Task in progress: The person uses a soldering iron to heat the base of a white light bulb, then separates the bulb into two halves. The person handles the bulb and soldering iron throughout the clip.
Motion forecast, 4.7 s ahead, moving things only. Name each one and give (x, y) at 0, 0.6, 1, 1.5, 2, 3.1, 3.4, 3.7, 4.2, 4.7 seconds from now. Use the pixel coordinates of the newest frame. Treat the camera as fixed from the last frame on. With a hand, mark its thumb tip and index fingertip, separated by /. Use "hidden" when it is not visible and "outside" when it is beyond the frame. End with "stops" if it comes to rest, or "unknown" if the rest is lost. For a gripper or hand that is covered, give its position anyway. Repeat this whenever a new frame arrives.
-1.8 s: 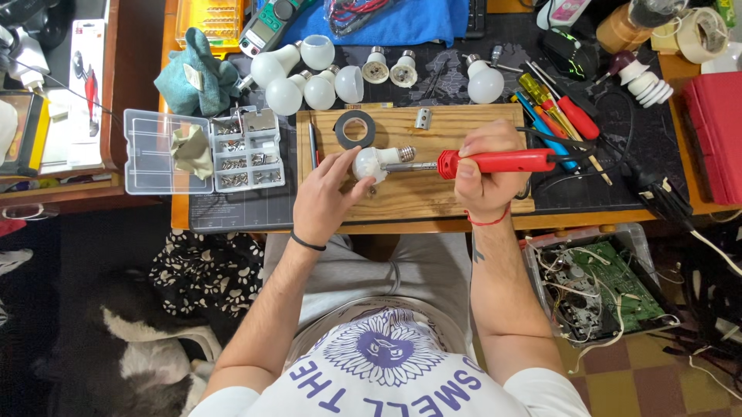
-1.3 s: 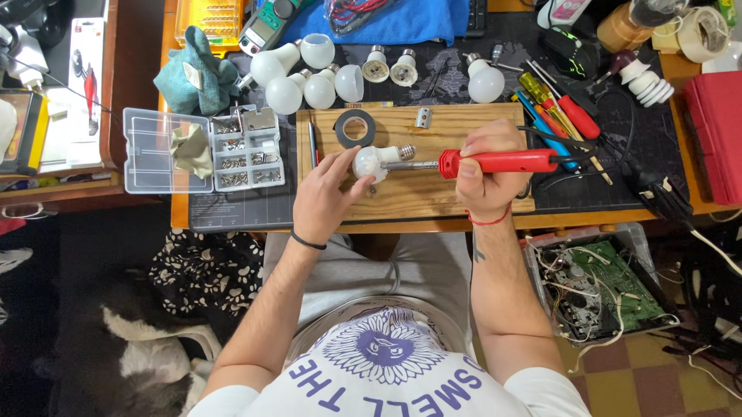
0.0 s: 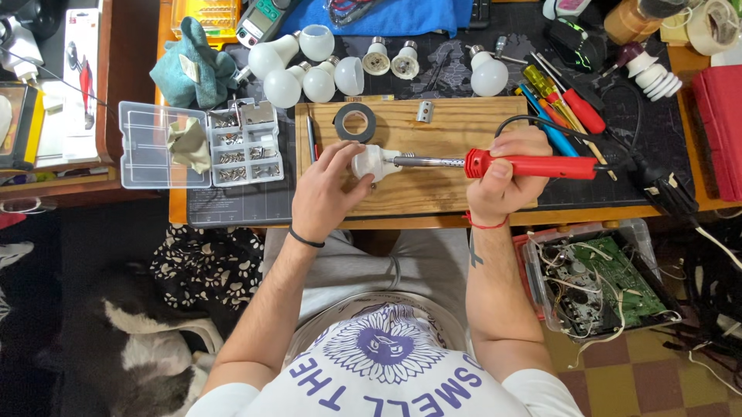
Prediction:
red-handled soldering iron: (492, 164) (489, 164) (480, 164) (470, 166) stops
right hand: (500, 163)/(503, 156) (497, 163)/(499, 156) (486, 163)/(486, 157) (474, 168)/(476, 159) (469, 169)/(472, 157) (476, 172)/(476, 159) (474, 173)/(476, 160) (477, 172)/(478, 160) (475, 172)/(477, 160) (471, 169)/(473, 159)

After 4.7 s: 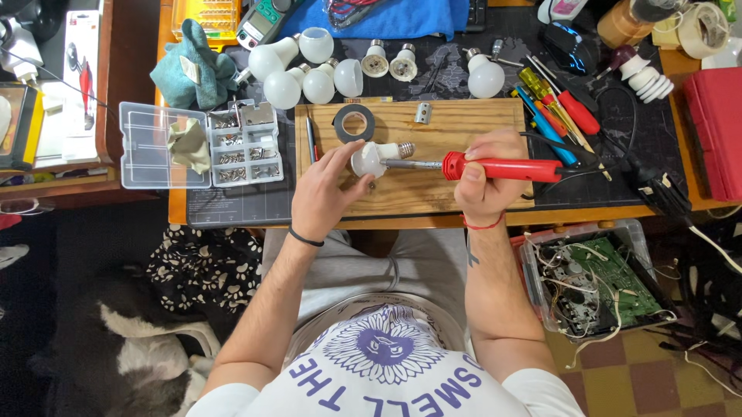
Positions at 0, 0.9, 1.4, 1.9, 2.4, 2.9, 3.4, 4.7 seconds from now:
right hand: (470, 168)/(472, 159) (461, 168)/(465, 158) (462, 166)/(466, 159) (462, 167)/(466, 156) (464, 168)/(467, 158) (464, 168)/(466, 157) (459, 170)/(464, 160) (452, 168)/(457, 159)

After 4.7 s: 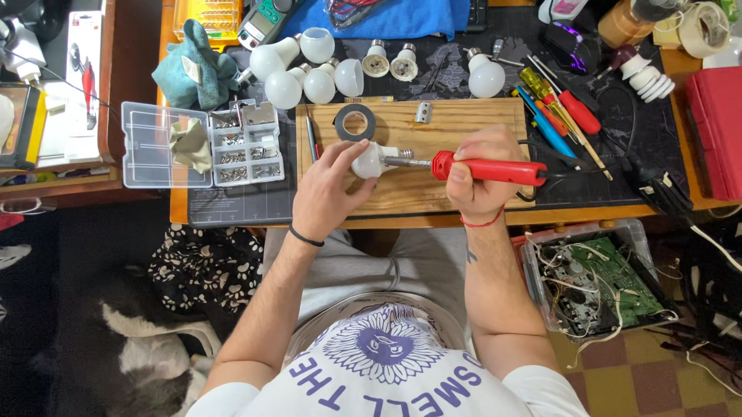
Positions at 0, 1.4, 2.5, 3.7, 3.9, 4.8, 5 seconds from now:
right hand: (452, 166)/(457, 156) (463, 164)/(466, 154) (465, 156)/(471, 152) (460, 156)/(468, 154) stops

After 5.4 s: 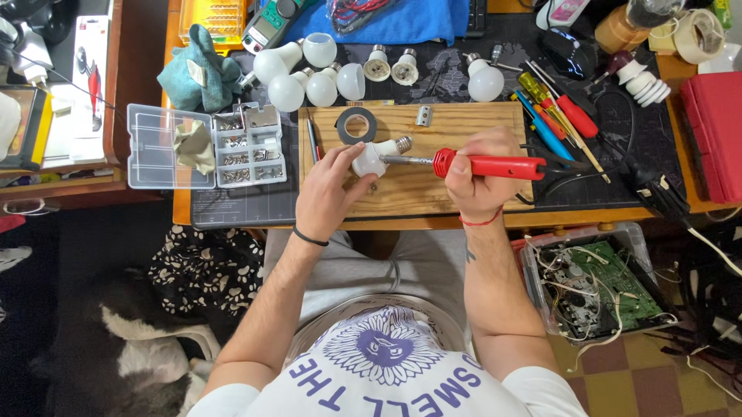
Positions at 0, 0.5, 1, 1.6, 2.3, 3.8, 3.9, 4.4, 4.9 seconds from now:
red-handled soldering iron: (459, 163) (461, 166) (458, 165) (467, 166) (492, 157) (466, 163) (465, 164) (463, 166) (457, 165)
right hand: (457, 154)/(462, 153) (456, 156)/(464, 156) (456, 156)/(462, 156) (465, 158)/(471, 156) (498, 151)/(499, 149) (465, 155)/(472, 153) (464, 158)/(470, 156) (462, 159)/(467, 155) (454, 161)/(459, 156)

